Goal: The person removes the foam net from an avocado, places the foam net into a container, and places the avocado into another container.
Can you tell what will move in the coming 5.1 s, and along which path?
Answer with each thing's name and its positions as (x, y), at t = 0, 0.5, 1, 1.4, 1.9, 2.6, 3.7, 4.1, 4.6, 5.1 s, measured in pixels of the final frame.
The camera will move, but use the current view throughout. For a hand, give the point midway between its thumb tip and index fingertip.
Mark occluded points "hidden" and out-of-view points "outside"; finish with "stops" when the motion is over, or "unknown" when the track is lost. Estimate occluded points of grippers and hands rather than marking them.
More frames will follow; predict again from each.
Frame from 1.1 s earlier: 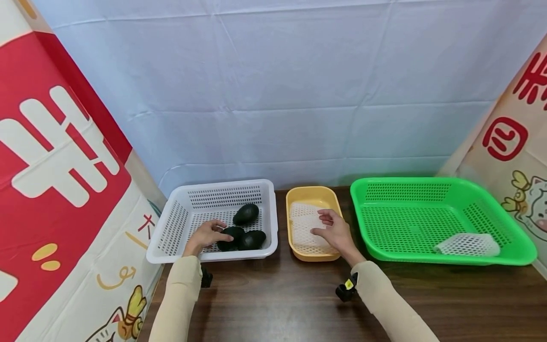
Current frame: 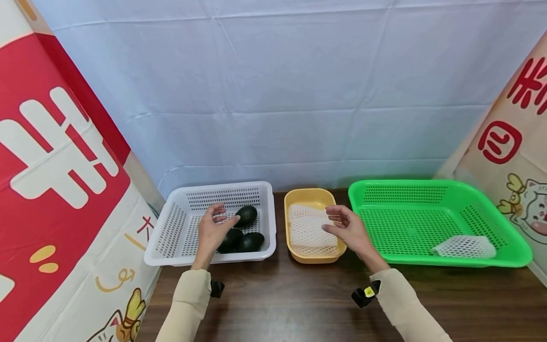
left hand: (238, 210) (254, 214) (273, 217) (290, 220) (312, 231) (340, 240) (360, 247) (365, 244) (370, 239) (373, 236)
right hand: (331, 217) (347, 218) (368, 219) (386, 223) (400, 225) (426, 227) (448, 230) (454, 228) (459, 227) (465, 229)

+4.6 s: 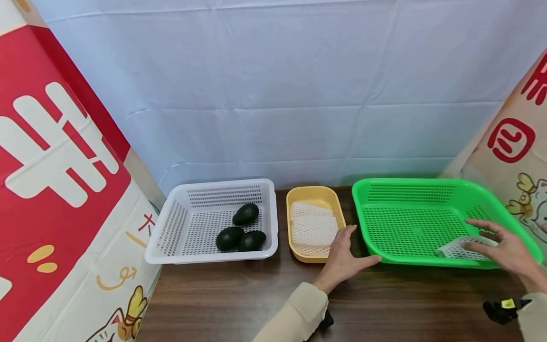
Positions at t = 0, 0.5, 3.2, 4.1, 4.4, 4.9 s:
white foam net sleeve: (468, 248) (468, 248) (456, 246) stops
dark green avocado: (469, 247) (469, 247) (458, 247) stops
left hand: (374, 240) (377, 237) (384, 237) stops
right hand: (466, 228) (472, 230) (460, 237) (458, 240) (458, 239) (455, 236)

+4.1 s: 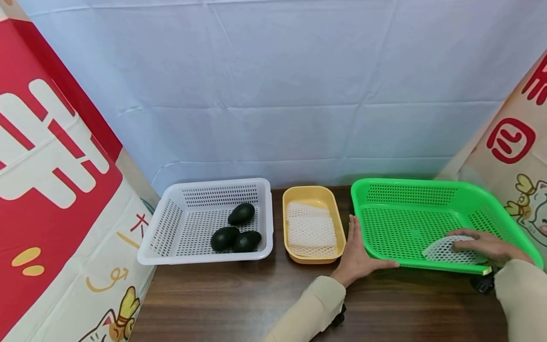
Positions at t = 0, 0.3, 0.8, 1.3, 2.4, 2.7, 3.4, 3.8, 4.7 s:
white foam net sleeve: (451, 250) (451, 249) (450, 248) (444, 243) (435, 224) (435, 225) (431, 228) (426, 229) (410, 237)
dark green avocado: (454, 250) (453, 249) (453, 248) (447, 243) (438, 224) (437, 225) (433, 228) (428, 229) (411, 237)
right hand: (455, 241) (455, 241) (453, 238) (450, 231) (445, 213) (445, 214) (442, 219) (437, 220) (421, 228)

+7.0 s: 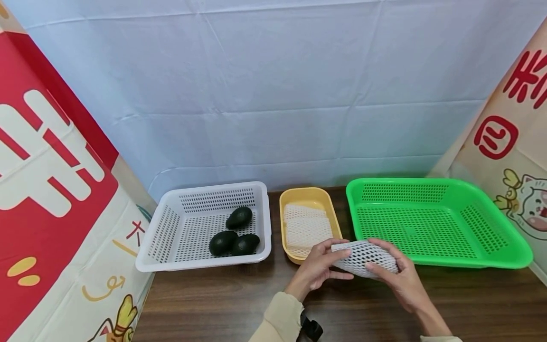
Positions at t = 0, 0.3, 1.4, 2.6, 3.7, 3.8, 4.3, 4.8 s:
white foam net sleeve: (364, 259) (356, 261) (340, 265) (317, 276) (305, 296) (305, 296) (304, 298) (303, 302)
dark green avocado: (366, 259) (358, 261) (341, 265) (319, 276) (307, 296) (307, 296) (305, 298) (304, 302)
left hand: (356, 246) (353, 253) (337, 255) (315, 268) (303, 290) (303, 291) (302, 293) (300, 295)
right hand: (375, 252) (367, 254) (361, 258) (338, 269) (325, 290) (325, 290) (323, 293) (321, 293)

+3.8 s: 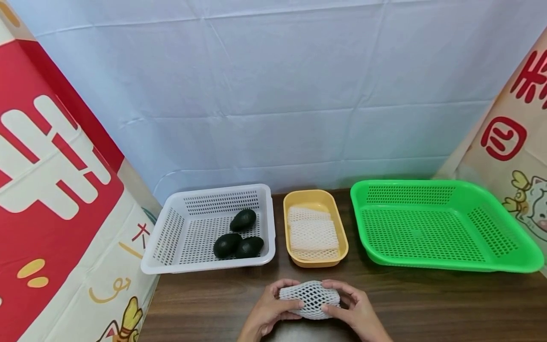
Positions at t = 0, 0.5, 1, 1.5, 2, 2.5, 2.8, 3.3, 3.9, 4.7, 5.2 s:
white foam net sleeve: (310, 299) (309, 301) (307, 305) (307, 305) (307, 305) (308, 307) (309, 308) (309, 308) (316, 308) (325, 305) (326, 301)
dark green avocado: (312, 299) (310, 301) (308, 305) (307, 305) (306, 305) (306, 307) (306, 307) (305, 307) (305, 307) (301, 305) (299, 302)
left hand: (307, 294) (307, 296) (305, 298) (289, 292) (287, 300) (295, 303) (301, 303) (299, 306) (299, 305) (297, 302) (296, 299)
right hand: (330, 294) (328, 296) (326, 296) (326, 296) (327, 297) (328, 297) (329, 297) (329, 298) (340, 296) (346, 293) (347, 289)

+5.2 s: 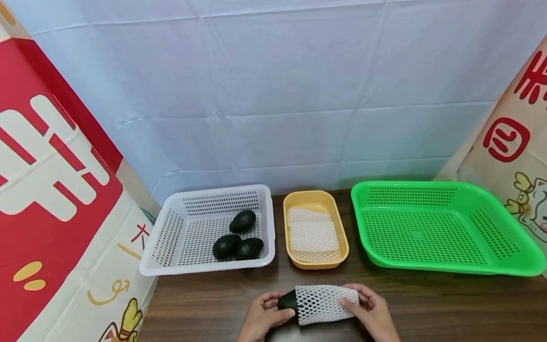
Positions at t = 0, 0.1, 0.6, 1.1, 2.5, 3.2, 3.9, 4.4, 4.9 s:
white foam net sleeve: (326, 304) (326, 302) (323, 292) (311, 278) (325, 230) (316, 223) (310, 228) stops
dark green avocado: (298, 304) (297, 302) (292, 292) (279, 279) (245, 255) (230, 243) (214, 234) (208, 217) (208, 196)
left hand: (295, 302) (295, 300) (290, 289) (280, 279) (244, 256) (230, 245) (212, 236) (210, 217) (209, 194)
right hand: (347, 291) (348, 288) (348, 277) (349, 272) (349, 226) (336, 218) (326, 224) (324, 229) (323, 230)

